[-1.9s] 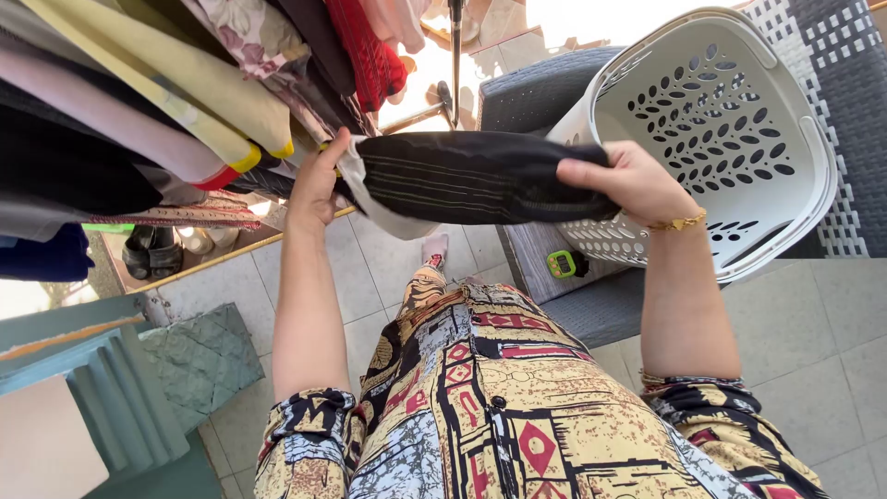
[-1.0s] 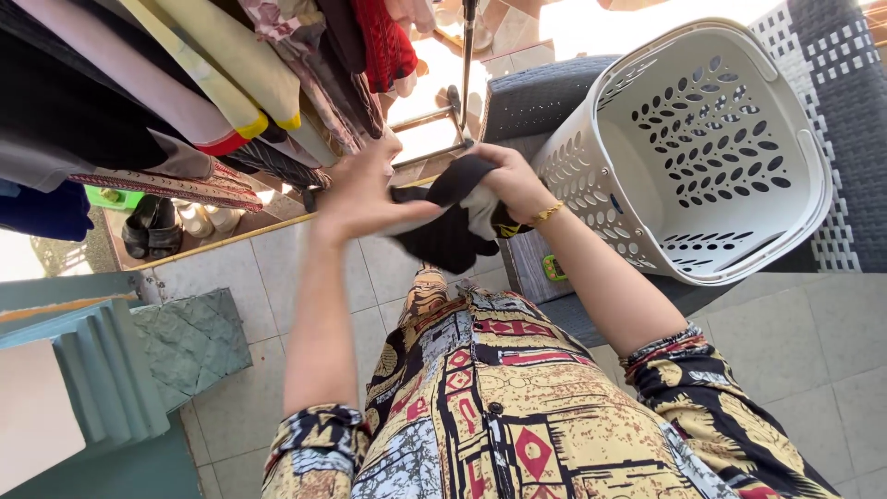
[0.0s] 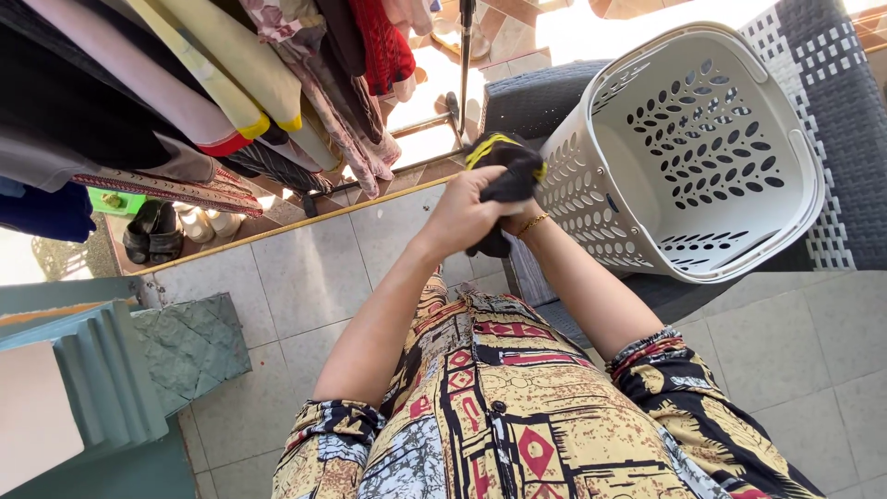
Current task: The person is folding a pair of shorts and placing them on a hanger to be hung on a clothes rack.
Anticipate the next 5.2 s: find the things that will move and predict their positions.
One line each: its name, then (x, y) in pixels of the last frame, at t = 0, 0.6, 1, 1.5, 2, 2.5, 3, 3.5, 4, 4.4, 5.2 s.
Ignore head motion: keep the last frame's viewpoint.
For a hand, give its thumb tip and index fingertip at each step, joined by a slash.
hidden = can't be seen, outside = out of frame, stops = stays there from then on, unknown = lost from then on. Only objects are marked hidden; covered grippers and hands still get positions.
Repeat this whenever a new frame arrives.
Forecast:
black and grey shorts with yellow stripes: (504, 180) (468, 178) (456, 211) (452, 167) (468, 185) (468, 171) (473, 195) (476, 200) (463, 175) (445, 174) (443, 173)
left hand: (520, 203)/(523, 193) (516, 215)/(519, 193) (443, 146)/(450, 148) (393, 139)/(406, 148) (451, 167)/(452, 182) (381, 128)/(415, 131) (491, 188)/(491, 168) (465, 177)/(455, 149) (348, 141)/(350, 139) (318, 135)/(321, 135) (303, 116)/(303, 118)
right hand: (500, 164)/(488, 169) (499, 167)/(477, 167) (482, 170)/(456, 181) (526, 173)/(532, 161) (481, 196)/(476, 199) (578, 122)/(570, 104) (485, 201)/(471, 192) (509, 167)/(476, 167) (609, 141)/(567, 131) (584, 161)/(559, 153) (622, 162)/(635, 135)

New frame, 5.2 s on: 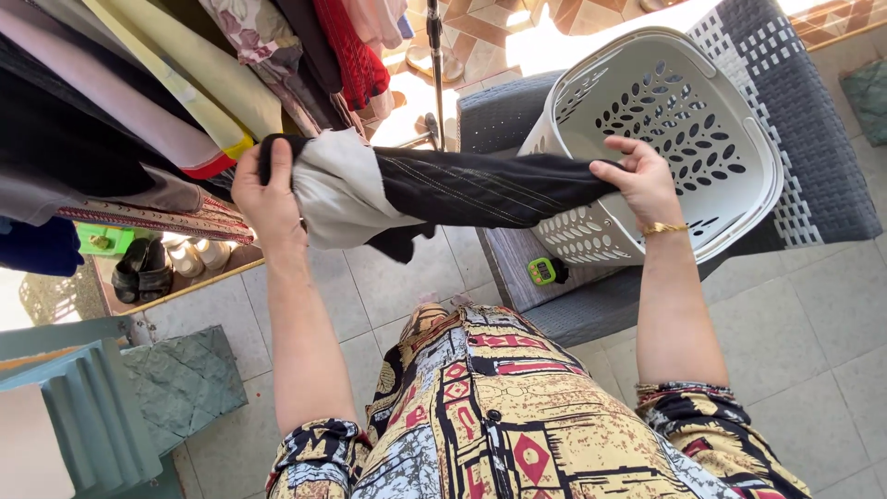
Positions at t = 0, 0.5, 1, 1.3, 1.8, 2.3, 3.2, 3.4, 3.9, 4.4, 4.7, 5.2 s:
black and grey shorts with yellow stripes: (423, 190) (464, 243) (492, 225) (483, 209) (459, 218) (455, 197) (455, 200) (449, 224) (427, 224) (425, 197) (420, 196) (427, 205)
left hand: (282, 146)/(283, 147) (469, 215)/(475, 192) (437, 239)/(429, 232) (384, 239)/(371, 235) (364, 230)/(336, 225) (341, 202)/(327, 195) (337, 193)/(333, 174) (344, 205)/(346, 193) (287, 213)/(293, 202) (302, 204)/(287, 200) (284, 199)/(270, 192) (272, 203)/(261, 194)
right hand: (595, 167)/(605, 140) (452, 221)/(440, 172) (534, 175)/(525, 179) (624, 134)/(618, 142) (567, 187)/(588, 176) (563, 180)/(590, 173) (591, 160)/(603, 181) (556, 207)/(574, 213) (536, 217)/(554, 202) (549, 182)/(581, 163) (555, 169)/(563, 153) (563, 150)/(570, 129)

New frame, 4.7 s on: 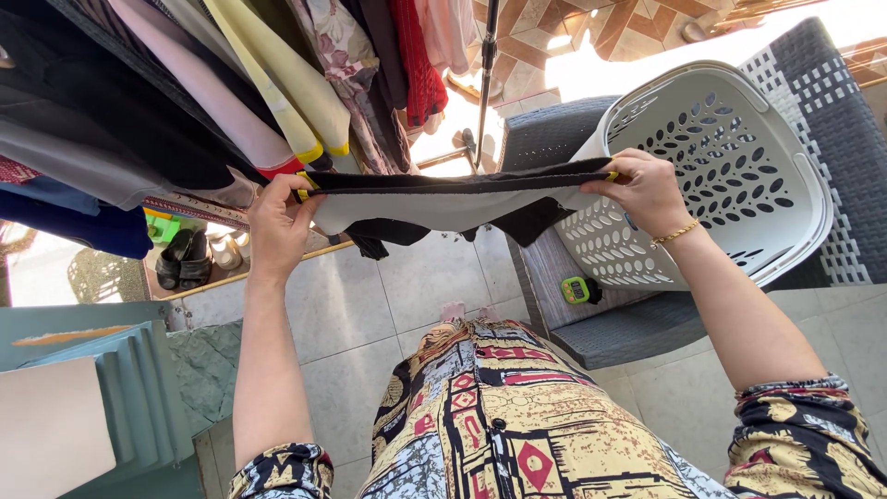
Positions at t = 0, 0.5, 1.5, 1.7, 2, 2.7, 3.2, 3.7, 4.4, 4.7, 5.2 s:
black and grey shorts with yellow stripes: (450, 204) (457, 213) (494, 249) (478, 244) (433, 224) (477, 222) (473, 254) (484, 226) (472, 202) (463, 182) (469, 200)
left hand: (323, 196)/(311, 188) (311, 198)/(302, 190) (487, 230)/(485, 208) (446, 207)/(443, 187) (346, 182)/(339, 166) (395, 196)/(388, 177) (497, 234)/(471, 199) (441, 237)/(428, 225) (358, 198)/(338, 186) (340, 166)/(324, 140) (348, 186)/(332, 181)
right hand: (586, 189)/(595, 174) (596, 171)/(604, 151) (484, 209)/(484, 188) (522, 239)/(521, 218) (575, 240)/(567, 232) (580, 208)/(586, 197) (486, 228)/(486, 193) (539, 186)/(543, 173) (598, 157)/(611, 144) (599, 157)/(607, 140) (612, 164)/(606, 156)

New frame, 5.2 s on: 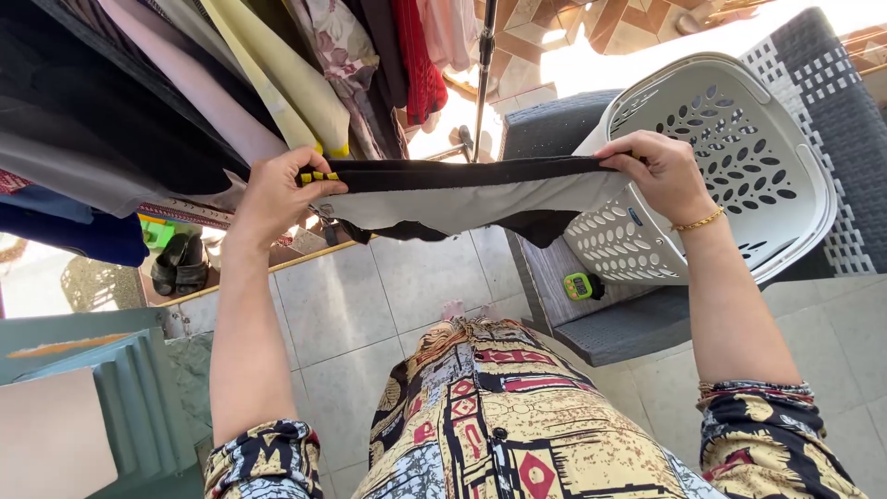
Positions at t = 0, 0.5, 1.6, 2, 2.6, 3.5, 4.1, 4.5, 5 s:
black and grey shorts with yellow stripes: (464, 198) (481, 219) (461, 227) (445, 230) (469, 255) (428, 212) (433, 198) (463, 187) (496, 211)
left hand: (341, 188)/(324, 183) (395, 208)/(381, 197) (306, 206)/(292, 197) (414, 231)/(378, 165) (437, 203)/(430, 198) (342, 167)/(330, 165) (319, 161)/(305, 159) (386, 164)/(379, 154) (497, 227)/(484, 186)
right hand: (609, 157)/(603, 150) (594, 197)/(596, 160) (593, 239)/(590, 224) (498, 218)/(491, 199) (528, 261)/(519, 248) (553, 216)/(570, 190) (622, 179)/(619, 170) (591, 172)/(600, 156) (502, 164)/(499, 149)

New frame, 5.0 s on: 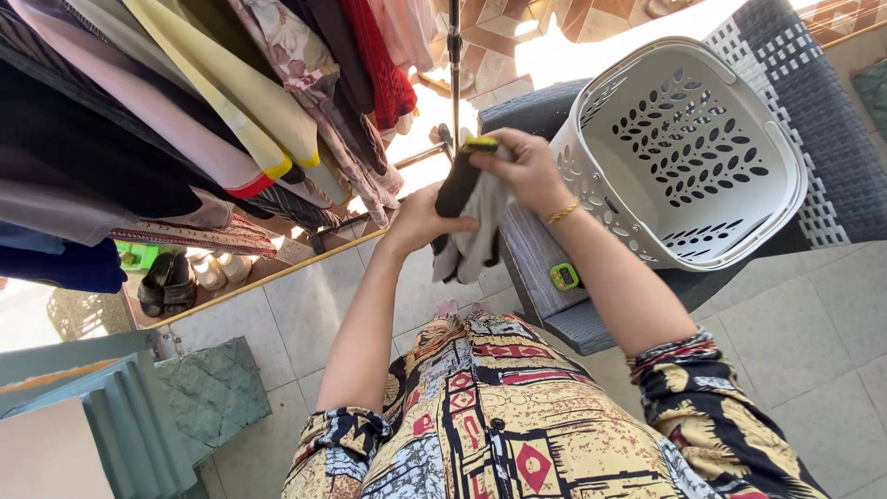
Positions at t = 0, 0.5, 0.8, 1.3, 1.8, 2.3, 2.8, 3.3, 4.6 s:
black and grey shorts with yellow stripes: (474, 208) (479, 204) (467, 203) (464, 218) (462, 217) (436, 199) (445, 206) (447, 202) (439, 234)
left hand: (477, 224)/(461, 185) (420, 244)/(407, 219) (398, 219)/(401, 214) (376, 250)/(372, 227) (355, 238)/(354, 234) (344, 181)/(338, 187) (327, 222)/(338, 196) (315, 207)/(322, 196) (456, 218)/(442, 189)
right hand: (475, 162)/(472, 146) (579, 118)/(576, 107) (539, 136)/(554, 124) (551, 141)/(568, 133) (556, 166)/(536, 170) (530, 196)/(527, 188) (573, 176)/(553, 158) (600, 174)/(579, 165) (439, 249)/(429, 185)

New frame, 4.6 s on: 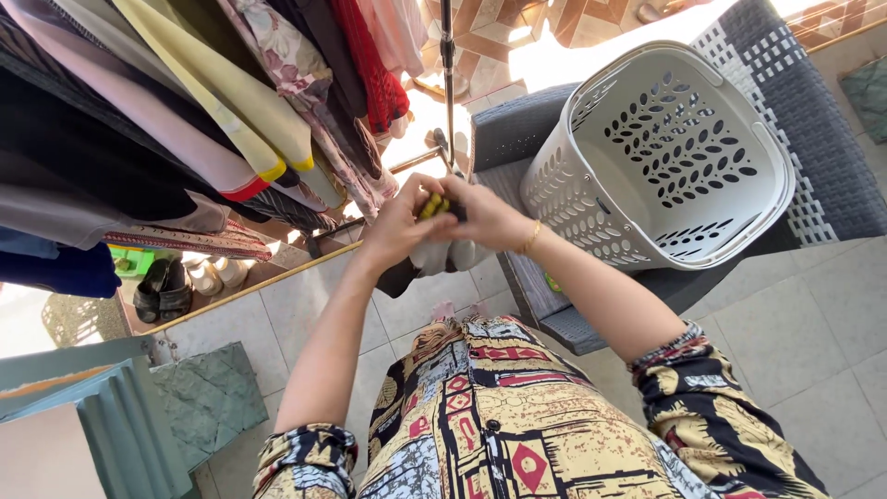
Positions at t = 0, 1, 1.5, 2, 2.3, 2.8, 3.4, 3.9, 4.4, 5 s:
black and grey shorts with yellow stripes: (437, 238) (449, 221) (442, 211) (475, 185) (449, 201) (467, 186) (461, 178) (451, 205) (435, 192) (427, 228)
left hand: (454, 221)/(439, 193) (415, 213)/(411, 198) (422, 241)/(416, 226) (410, 209)/(404, 204) (455, 161)/(443, 147) (441, 230)/(420, 217) (463, 188)/(471, 182) (399, 166)/(416, 168) (369, 177)/(386, 170) (374, 220)/(374, 220)
right hand: (436, 253)/(426, 189) (474, 199)/(476, 140) (473, 129)/(471, 124) (524, 125)/(546, 89) (442, 183)/(445, 157) (453, 142)/(452, 160) (509, 215)/(512, 118) (476, 230)/(475, 223) (465, 237)/(455, 250) (486, 184)/(485, 167)

